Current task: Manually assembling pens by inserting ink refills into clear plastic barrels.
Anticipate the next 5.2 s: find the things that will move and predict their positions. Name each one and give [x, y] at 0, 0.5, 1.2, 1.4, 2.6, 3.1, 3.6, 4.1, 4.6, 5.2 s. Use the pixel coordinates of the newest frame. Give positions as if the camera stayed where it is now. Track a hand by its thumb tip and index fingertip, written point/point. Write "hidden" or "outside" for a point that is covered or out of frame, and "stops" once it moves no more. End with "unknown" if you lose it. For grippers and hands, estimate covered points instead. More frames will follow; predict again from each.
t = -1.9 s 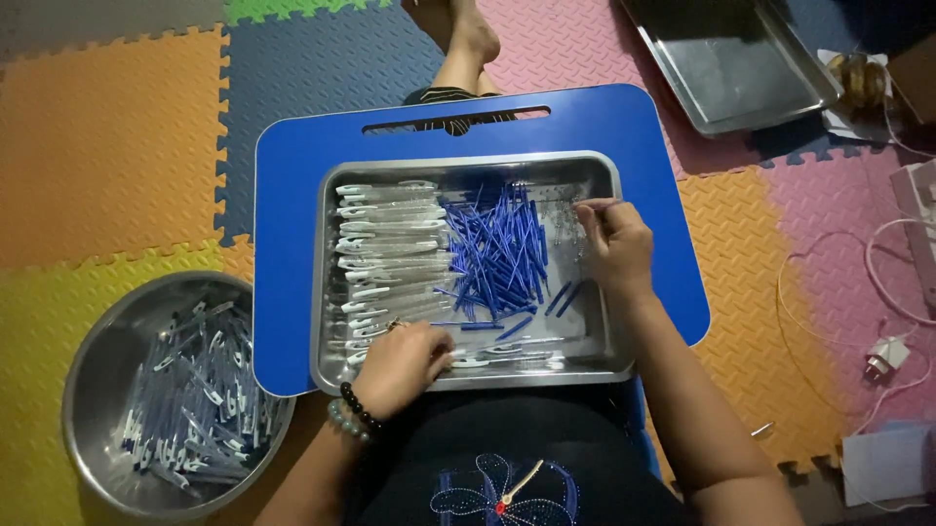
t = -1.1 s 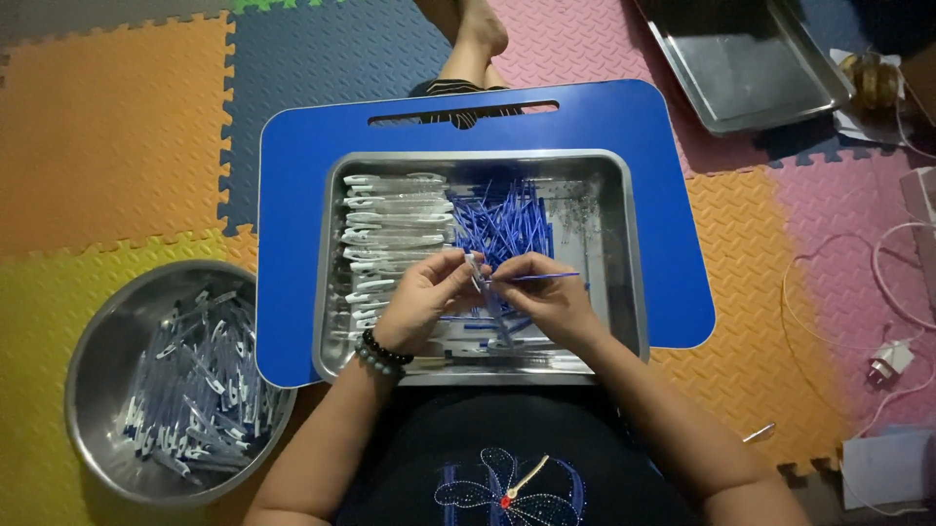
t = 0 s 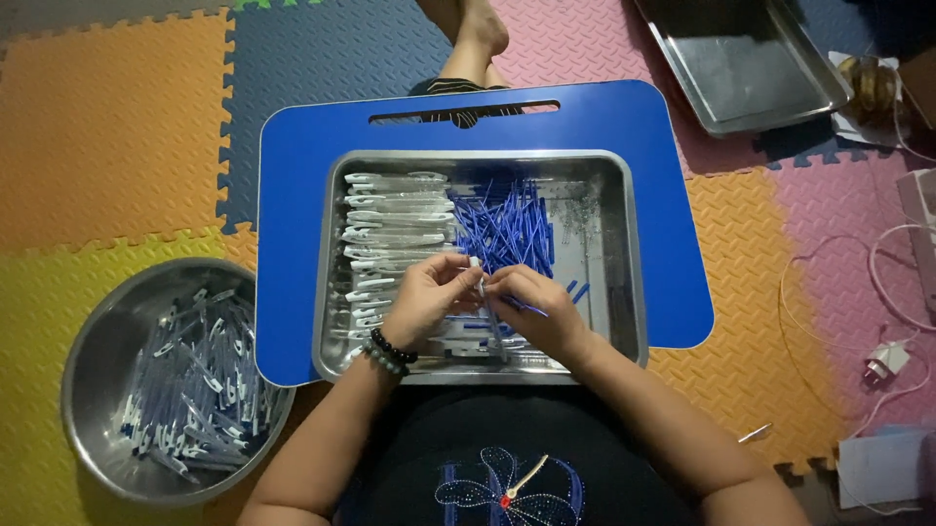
clear pen barrel with white clip: [488, 308] [480, 321] [462, 348] [462, 337] [459, 337] [399, 294] hidden hidden hidden hidden
blue ink refill: hidden hidden hidden hidden [502, 281] [605, 191] [610, 184] [576, 216] [531, 257] [528, 273]
clear pen barrel with white clip: hidden hidden hidden hidden hidden [498, 352] [498, 352] [483, 337] [492, 300] [491, 306]
left hand: [476, 268]/[473, 265] [484, 272]/[491, 269] [481, 297]/[489, 280] [477, 276]/[484, 274] [478, 289]/[484, 295] [380, 261]/[377, 261] [448, 345]/[447, 336] [455, 348]/[457, 339] [465, 252]/[468, 252] [469, 256]/[473, 254]
right hand: [487, 297]/[488, 294] [508, 260]/[500, 254] [548, 226]/[540, 222] [509, 259]/[492, 264] [518, 258]/[506, 269] [592, 192]/[582, 201] [594, 190]/[596, 196] [551, 230]/[552, 218] [501, 275]/[504, 269] [492, 292]/[500, 280]

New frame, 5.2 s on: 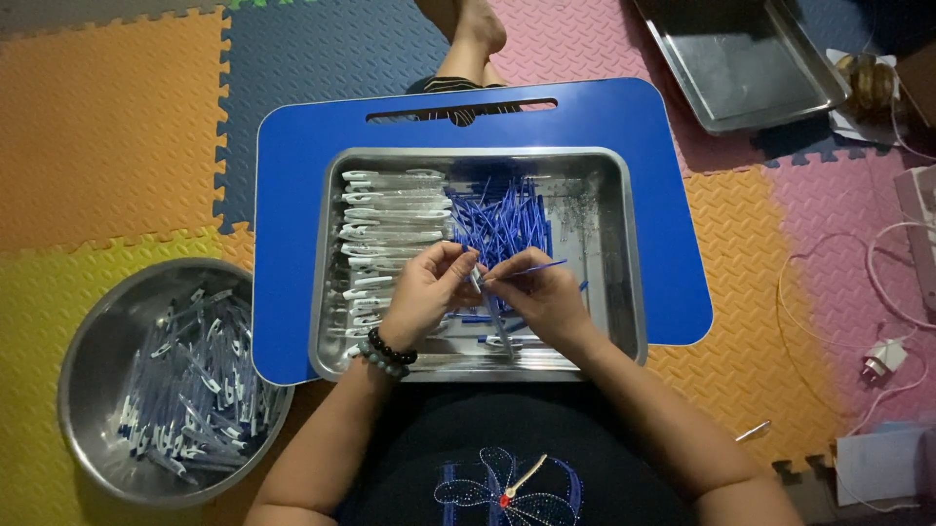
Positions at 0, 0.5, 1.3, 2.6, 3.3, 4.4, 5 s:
blue ink refill: [526, 270] [519, 289] hidden hidden hidden hidden hidden
clear pen barrel with white clip: [490, 304] [489, 308] [476, 338] [472, 318] [444, 303] hidden hidden
blue ink refill: hidden hidden hidden hidden [560, 221] [615, 202] [612, 210]
clear pen barrel with white clip: hidden hidden hidden hidden [533, 338] [524, 345] [504, 307]
left hand: [468, 254]/[472, 252] [472, 255]/[472, 257] [488, 275]/[487, 280] [487, 276]/[490, 274] [425, 255]/[424, 248] [489, 355]/[489, 349] [481, 306]/[486, 286]
right hand: [490, 290]/[499, 278] [484, 288]/[488, 283] [492, 271]/[493, 275] [506, 264]/[500, 272] [558, 222]/[548, 227] [597, 203]/[598, 201] [576, 218]/[586, 209]

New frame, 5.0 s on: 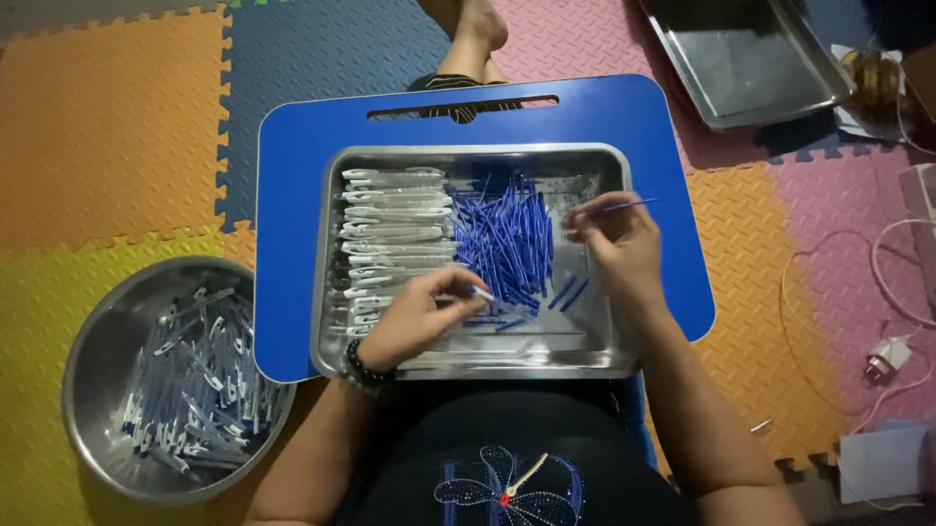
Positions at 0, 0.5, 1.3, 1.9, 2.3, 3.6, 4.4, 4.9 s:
blue ink refill: [614, 207] [527, 261] [525, 270] [522, 276] hidden hidden hidden hidden
clear pen barrel with white clip: [505, 305] [473, 298] [475, 303] [477, 303] [475, 299] [468, 323] [454, 296] [440, 311]
left hand: [482, 304]/[487, 284] [464, 258]/[469, 238] [463, 261]/[479, 243] [467, 261]/[482, 241] [468, 261]/[476, 240] [480, 276]/[488, 266] [476, 282]/[487, 276] [469, 278]/[476, 267]
right hand: [578, 216]/[588, 207] [490, 283]/[494, 270] [489, 290]/[491, 275] [481, 294]/[483, 277] [482, 277]/[486, 241] [516, 250]/[494, 256] [495, 280]/[487, 281] [521, 244]/[504, 251]

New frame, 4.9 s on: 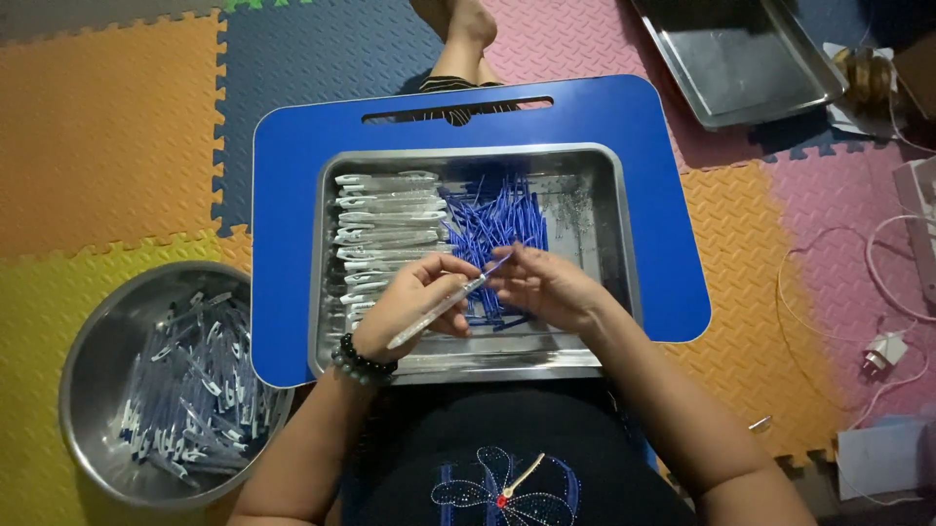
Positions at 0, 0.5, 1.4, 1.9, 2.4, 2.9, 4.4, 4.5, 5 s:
blue ink refill: [500, 263] [588, 209] [619, 222] [600, 228] [602, 221] [608, 213] [608, 206] stops
bunch of clear pens: hidden hidden [228, 395] [244, 413] [248, 417] [241, 422] [502, 332] stops
left hand: [465, 279]/[472, 268] [425, 302]/[428, 296] [246, 370]/[210, 378] [271, 367]/[235, 375] [267, 372]/[244, 390] [236, 392]/[243, 400] [423, 323]/[424, 320] [413, 354]/[410, 348] [427, 347]/[424, 339]
right hand: [516, 244]/[500, 251] [580, 206]/[570, 207] [604, 214]/[599, 216] [579, 225]/[577, 225] [582, 220]/[578, 218] [585, 219]/[583, 208] [588, 205]/[582, 205] stops

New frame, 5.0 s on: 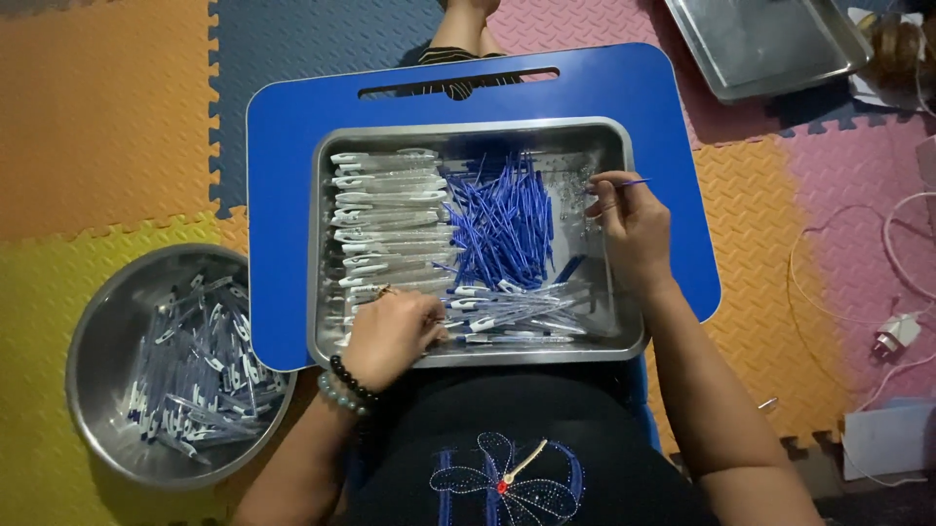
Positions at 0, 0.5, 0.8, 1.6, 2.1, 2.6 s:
blue ink refill: [620, 184] [630, 184] [548, 202] [528, 230] [525, 234] hidden
clear pen barrel with white clip: [480, 321] [495, 303] [484, 261] [490, 277] stops
left hand: [436, 330]/[433, 322] [455, 308]/[455, 290] [470, 213]/[474, 216] [475, 232]/[480, 223] stops
right hand: [605, 182]/[595, 183] [623, 180]/[611, 186] [515, 218]/[530, 200] [494, 255]/[498, 234] [494, 260]/[495, 240] [488, 246]/[488, 220]

